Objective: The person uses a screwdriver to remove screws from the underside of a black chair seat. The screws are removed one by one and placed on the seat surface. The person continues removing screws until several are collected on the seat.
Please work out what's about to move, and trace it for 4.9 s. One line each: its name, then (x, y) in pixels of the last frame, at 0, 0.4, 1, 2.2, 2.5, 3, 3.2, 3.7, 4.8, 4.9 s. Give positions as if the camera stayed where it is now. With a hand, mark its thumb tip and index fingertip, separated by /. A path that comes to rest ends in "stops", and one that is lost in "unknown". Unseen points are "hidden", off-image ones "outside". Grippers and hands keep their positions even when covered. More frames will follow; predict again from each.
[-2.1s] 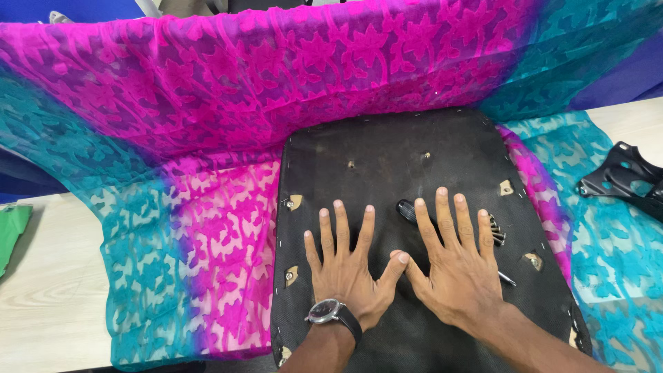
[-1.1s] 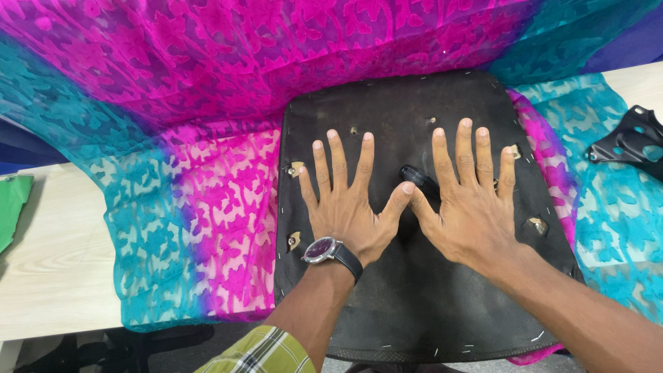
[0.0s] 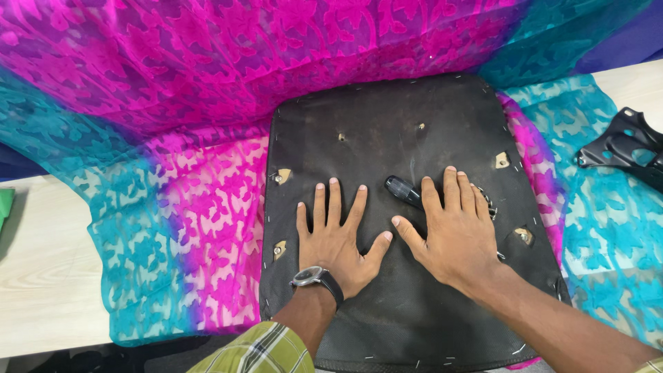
left hand: (386, 237)/(358, 186) (385, 237)/(356, 186) (377, 240)/(350, 186) (381, 238)/(348, 191) (399, 209)/(372, 171) (426, 207)/(424, 189) (429, 207)/(430, 187) (429, 205)/(431, 185) (429, 184)/(429, 167) (421, 179)/(423, 168)
right hand: (398, 221)/(430, 178) (402, 221)/(430, 179) (402, 222)/(430, 180) (407, 219)/(426, 189) (414, 211)/(428, 185) (473, 211)/(497, 181) (472, 210)/(488, 182) (495, 201)/(490, 170) (434, 171)/(431, 169) (428, 172)/(423, 171)

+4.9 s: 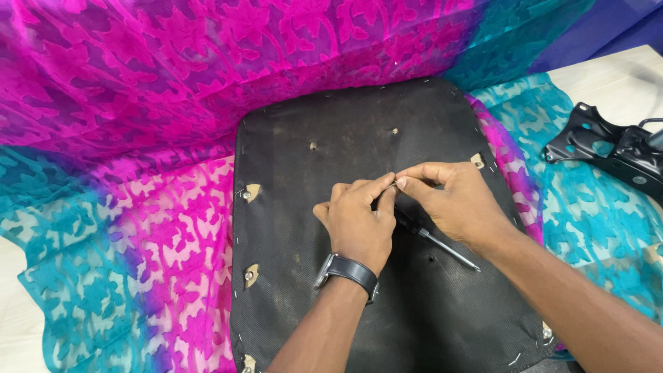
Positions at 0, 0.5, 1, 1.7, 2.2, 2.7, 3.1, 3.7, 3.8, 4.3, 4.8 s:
black-handled screwdriver: (422, 231) (388, 204) (467, 192) (491, 203) (500, 198) (510, 201) (508, 204) (508, 204) (506, 203) (508, 186) (552, 106)
silver screw: (395, 183) (358, 189) (378, 191) (444, 174) (467, 163) (489, 169) (487, 167) (481, 166) (480, 166) (475, 166) (474, 167)
left hand: (394, 189)/(395, 178) (363, 193)/(357, 184) (382, 195)/(376, 187) (446, 180)/(440, 172) (464, 168)/(460, 160) (481, 171)/(488, 163) (478, 171)/(484, 163) (484, 176)/(481, 166) (484, 178)/(477, 169) (469, 169)/(472, 163) (466, 172)/(471, 165)
right hand: (401, 183)/(396, 181) (385, 218)/(394, 201) (449, 161)/(452, 179) (465, 189)/(470, 175) (491, 175)/(492, 192) (499, 180)/(498, 192) (496, 182)/(495, 193) (497, 179)/(498, 193) (493, 180)/(493, 192) (495, 173)/(500, 177) (537, 104)/(544, 103)

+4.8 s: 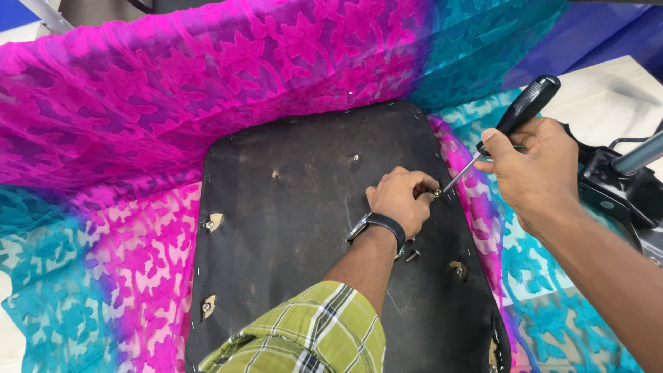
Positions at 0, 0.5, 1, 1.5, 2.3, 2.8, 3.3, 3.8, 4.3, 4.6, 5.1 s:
black-handled screwdriver: (493, 139) (476, 132) (478, 128) (476, 123) (467, 124) (463, 128) (484, 133) (475, 127) (456, 123) (460, 119) (464, 123)
left hand: (431, 198)/(437, 191) (429, 194)/(438, 185) (428, 196)/(438, 184) (428, 195)/(438, 183) (427, 197)/(438, 184) (462, 170)/(444, 160) (455, 170)/(451, 163) (429, 168)/(425, 149) (476, 145)/(447, 131) (465, 143)/(452, 121) (489, 148)/(447, 136)
right hand: (487, 134)/(497, 132) (464, 137)/(486, 129) (457, 137)/(478, 133) (458, 132)/(476, 134) (442, 139)/(477, 143) (435, 140)/(473, 143) (480, 117)/(516, 53) (478, 112)/(503, 86) (433, 109)/(500, 115) (450, 113)/(454, 58) (461, 108)/(516, 101)

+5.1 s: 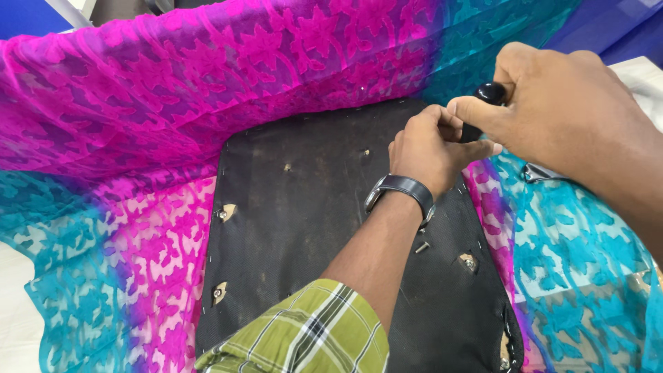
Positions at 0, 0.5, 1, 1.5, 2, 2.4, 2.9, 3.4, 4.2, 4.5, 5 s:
black chair seat: (348, 240) (348, 240) (348, 240) (348, 240) (348, 240) (348, 240) (348, 240) (342, 238) (334, 253) (335, 251) (326, 253)
black-handled screwdriver: (472, 126) (480, 131) (481, 127) (481, 130) (472, 132) (490, 121) (489, 195) (483, 216) (478, 276) (480, 275) (480, 212)
left hand: (498, 151)/(456, 140) (484, 157)/(469, 135) (492, 151)/(475, 133) (502, 158)/(466, 146) (483, 164)/(469, 136) (416, 179)/(407, 164) (336, 206)/(276, 196) (280, 201)/(193, 233) (272, 188)/(218, 179) (282, 189)/(234, 170) (437, 246)/(423, 213)
right hand: (470, 111)/(525, 105) (487, 120)/(490, 96) (473, 118)/(486, 73) (461, 111)/(535, 112) (478, 124)/(498, 96) (480, 104)/(515, 111) (466, 166)/(485, 175) (450, 184)/(470, 201) (447, 231)/(448, 252) (450, 235)/(451, 251) (458, 193)/(473, 202)

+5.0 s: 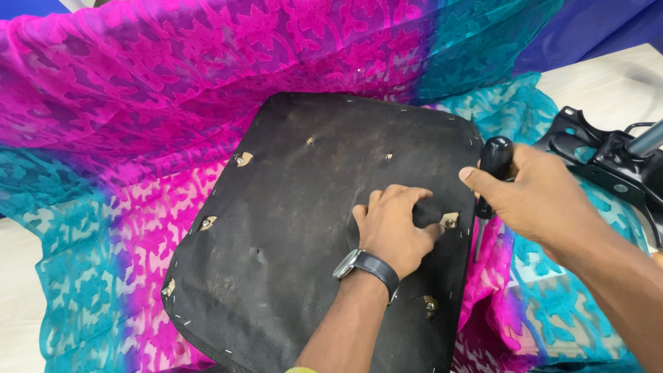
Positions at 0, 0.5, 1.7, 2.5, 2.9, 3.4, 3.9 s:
black-handled screwdriver: (487, 197) (486, 169) (488, 167) (489, 164) (491, 163) (492, 164) (477, 173)
left hand: (440, 230)/(428, 197) (452, 238)/(449, 218) (454, 225)/(452, 216) (450, 223)/(451, 214) (450, 221)/(453, 215) (462, 225)/(454, 213) (455, 220)/(451, 215)
right hand: (464, 176)/(481, 186) (483, 154)/(515, 153) (475, 153)/(511, 137) (483, 152)/(523, 141) (481, 153)/(519, 138) (464, 149)/(524, 129) (493, 163)/(485, 131)

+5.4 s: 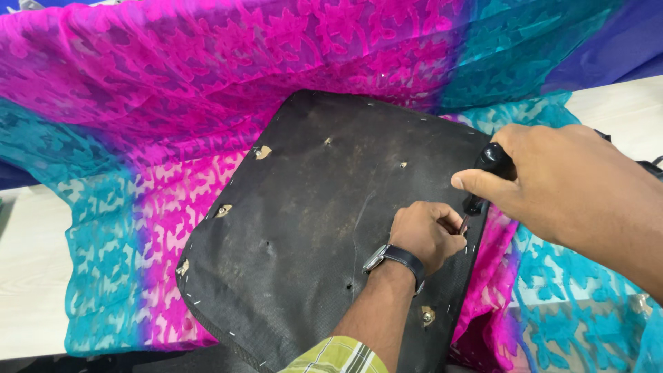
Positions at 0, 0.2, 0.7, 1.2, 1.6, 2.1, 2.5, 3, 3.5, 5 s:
left hand: (462, 240)/(462, 231) (464, 241)/(452, 232) (450, 242)/(456, 231) (469, 229)/(456, 220) (460, 227)/(464, 213) (469, 225)/(467, 214) (475, 225)/(457, 216) (469, 224)/(449, 228) (469, 218)/(465, 208) (458, 225)/(450, 220)
right hand: (467, 181)/(526, 198) (467, 162)/(544, 187) (514, 188)/(520, 164) (485, 155)/(541, 190) (486, 169)/(494, 145) (464, 178)/(460, 142) (481, 185)/(514, 169) (486, 172)/(516, 166) (503, 176)/(497, 154) (474, 167)/(548, 200)

